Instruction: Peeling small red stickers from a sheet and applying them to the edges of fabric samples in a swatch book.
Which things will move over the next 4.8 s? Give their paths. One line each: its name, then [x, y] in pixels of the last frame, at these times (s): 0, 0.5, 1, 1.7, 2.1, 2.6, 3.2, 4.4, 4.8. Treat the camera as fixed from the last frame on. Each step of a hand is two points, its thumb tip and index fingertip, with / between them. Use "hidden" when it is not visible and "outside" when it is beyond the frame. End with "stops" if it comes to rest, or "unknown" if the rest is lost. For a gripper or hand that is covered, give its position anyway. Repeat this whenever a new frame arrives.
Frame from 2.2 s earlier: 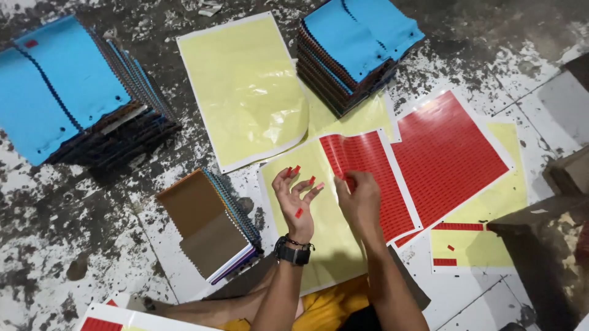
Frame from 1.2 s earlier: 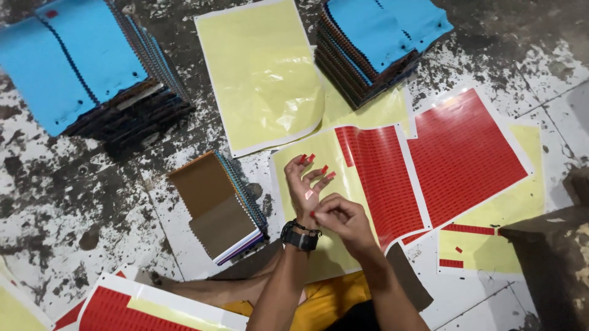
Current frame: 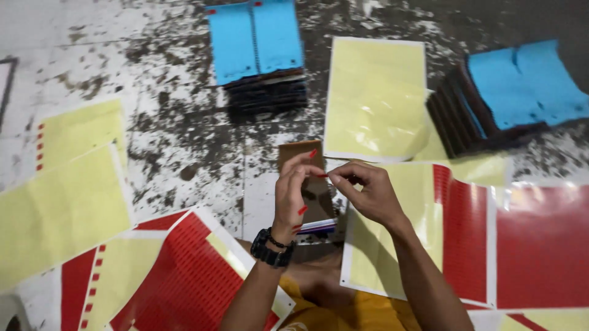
fabric swatch book: [311, 191] [311, 191] [300, 198] [300, 197] [297, 194] [299, 196] [305, 197] [300, 194] [301, 194]
small red sticker: [323, 175] [282, 160] [276, 158] [276, 158] hidden hidden hidden hidden hidden
small red sticker: [313, 154] hidden hidden hidden hidden hidden hidden [266, 154] hidden
small red sticker: [302, 211] hidden hidden hidden hidden hidden hidden [262, 185] hidden
small red sticker: [297, 227] hidden hidden hidden hidden hidden hidden [255, 196] hidden
left hand: [302, 169]/[323, 172] [261, 173]/[256, 154] [260, 170]/[265, 167] [266, 167]/[273, 156] [256, 166]/[260, 150] [267, 171]/[271, 152] [261, 169]/[269, 160] [263, 165]/[265, 150] [257, 162]/[266, 152]
right hand: [333, 180]/[330, 177] [291, 165]/[291, 162] [283, 161]/[283, 159] [285, 158]/[283, 154] [281, 153]/[280, 153] [283, 168]/[283, 162] [288, 162]/[290, 162] [282, 167]/[282, 162] [285, 160]/[286, 161]

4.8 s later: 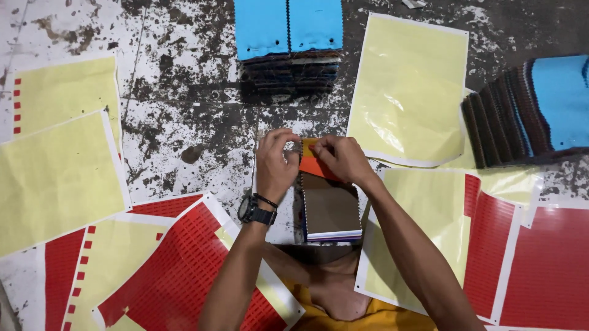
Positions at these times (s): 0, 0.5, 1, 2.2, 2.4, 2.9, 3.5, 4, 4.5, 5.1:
small red sticker: hidden hidden hidden hidden hidden [288, 175] [302, 168] [310, 148] [309, 144] hidden
small red sticker: hidden hidden hidden hidden hidden [281, 187] [294, 180] hidden hidden hidden
small red sticker: hidden hidden hidden hidden hidden [278, 194] [291, 187] hidden hidden hidden
left hand: [286, 151]/[298, 141] [294, 154]/[304, 147] [279, 153]/[290, 141] [293, 154]/[304, 149] [298, 154]/[305, 149] [286, 160]/[296, 146] [307, 138]/[311, 133] [287, 149]/[291, 144] [297, 149]/[306, 151] [284, 152]/[294, 144]
right hand: [317, 152]/[316, 152] [315, 152]/[316, 151] [320, 147]/[325, 151] [317, 154]/[316, 152] [317, 158]/[319, 152] [321, 149]/[326, 151] [313, 174]/[310, 172] [316, 153]/[316, 154] [318, 151]/[319, 151] [320, 153]/[325, 154]

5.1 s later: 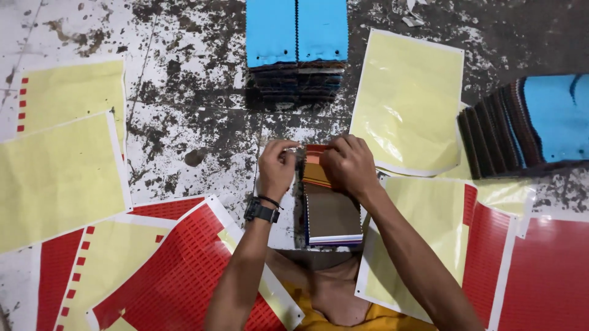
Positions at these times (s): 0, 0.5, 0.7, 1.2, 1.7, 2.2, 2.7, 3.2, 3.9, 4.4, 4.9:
small red sticker: hidden [307, 170] [311, 165] [313, 150] hidden hidden hidden hidden hidden hidden hidden
small red sticker: hidden [303, 177] hidden hidden hidden hidden [309, 175] [314, 155] hidden hidden hidden
left hand: [288, 153]/[299, 146] [308, 128]/[313, 120] [292, 125]/[295, 117] [291, 156]/[300, 153] [301, 156]/[312, 153] [283, 147]/[294, 139] [308, 124]/[322, 120] [295, 151]/[301, 135] [310, 160]/[307, 145] [297, 145]/[303, 133] [304, 140]/[316, 144]
right hand: [323, 155]/[329, 157] [318, 175]/[315, 170] [321, 170]/[317, 167] [321, 153]/[323, 155] [329, 156]/[327, 140] [329, 160]/[333, 157] [321, 180]/[317, 177] [324, 155]/[323, 157] [325, 162]/[323, 147] [329, 167]/[332, 161] [326, 186]/[314, 153]

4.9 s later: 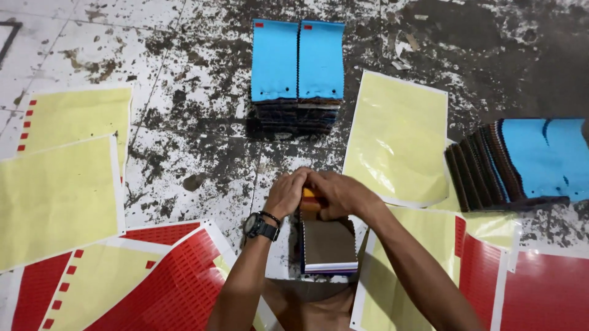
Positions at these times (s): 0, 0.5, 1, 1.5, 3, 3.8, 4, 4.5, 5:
small red sticker: hidden hidden hidden hidden [437, 258] [440, 236] [433, 234] [443, 226] [430, 226]
small red sticker: hidden hidden hidden hidden hidden [436, 258] [438, 252] [445, 231] [433, 223]
left hand: [304, 172]/[315, 175] [303, 167]/[311, 177] [310, 179]/[312, 185] [391, 223]/[398, 212] [439, 265]/[437, 254] [445, 261]/[438, 234] [437, 256]/[430, 233] [453, 261]/[439, 225] [438, 252]/[428, 222]
right hand: [324, 215]/[312, 184] [331, 204]/[328, 192] [323, 274]/[321, 247] [465, 257]/[476, 248] [434, 266]/[438, 261] [432, 268]/[434, 260] [438, 254]/[444, 254] [435, 263]/[438, 257] [438, 246]/[441, 247]

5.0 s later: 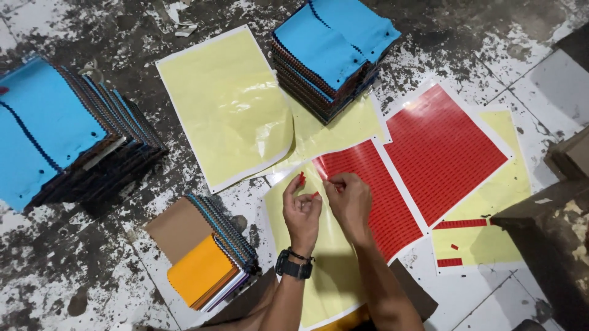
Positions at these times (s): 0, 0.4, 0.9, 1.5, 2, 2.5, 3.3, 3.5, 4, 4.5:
fabric swatch book: [202, 252] [202, 252] [202, 252] [202, 252] [202, 252] [210, 256] [221, 249] [221, 249] [212, 252] [215, 250]
small red sticker: [302, 178] [293, 171] [287, 178] [236, 197] [157, 248] hidden hidden hidden hidden hidden
small red sticker: [302, 174] [298, 171] [289, 175] hidden hidden hidden hidden hidden hidden hidden
small red sticker: [316, 194] [311, 182] [304, 185] hidden hidden hidden hidden hidden hidden hidden
small red sticker: [326, 179] [323, 186] [318, 195] [252, 217] [190, 251] [155, 236] [166, 228] [169, 226] hidden hidden
left hand: [321, 197]/[299, 175] [323, 193]/[296, 170] [304, 191]/[288, 179] [225, 218]/[255, 213] [157, 266]/[190, 250] [147, 260]/[151, 250] [168, 243]/[167, 233] [160, 247]/[161, 235] [160, 246]/[151, 230] [163, 248]/[156, 227]
right hand: [325, 186]/[331, 183] [334, 185]/[340, 178] [327, 187]/[332, 186] [269, 216]/[265, 210] [209, 251]/[208, 251] [161, 238]/[165, 236] [182, 223]/[173, 213] [182, 223]/[180, 218] [174, 239]/[171, 232] [176, 231]/[175, 226]

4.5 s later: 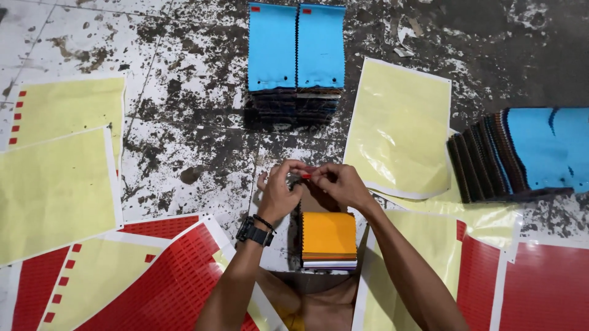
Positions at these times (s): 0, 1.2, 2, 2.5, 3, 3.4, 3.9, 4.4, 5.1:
left hand: [297, 187]/[305, 169] [288, 176]/[299, 177] [278, 175]/[288, 158] [290, 180]/[304, 163] [287, 182]/[298, 174] [293, 180]/[302, 177] [285, 172]/[290, 156] [295, 174]/[303, 163] [294, 177]/[303, 175]
right hand: [316, 183]/[315, 178] [313, 178]/[313, 177] [315, 181]/[323, 177] [313, 181]/[311, 178] [313, 176]/[312, 176] [320, 175]/[319, 165] [317, 190]/[316, 179] [313, 181]/[312, 180] [317, 177]/[317, 164]

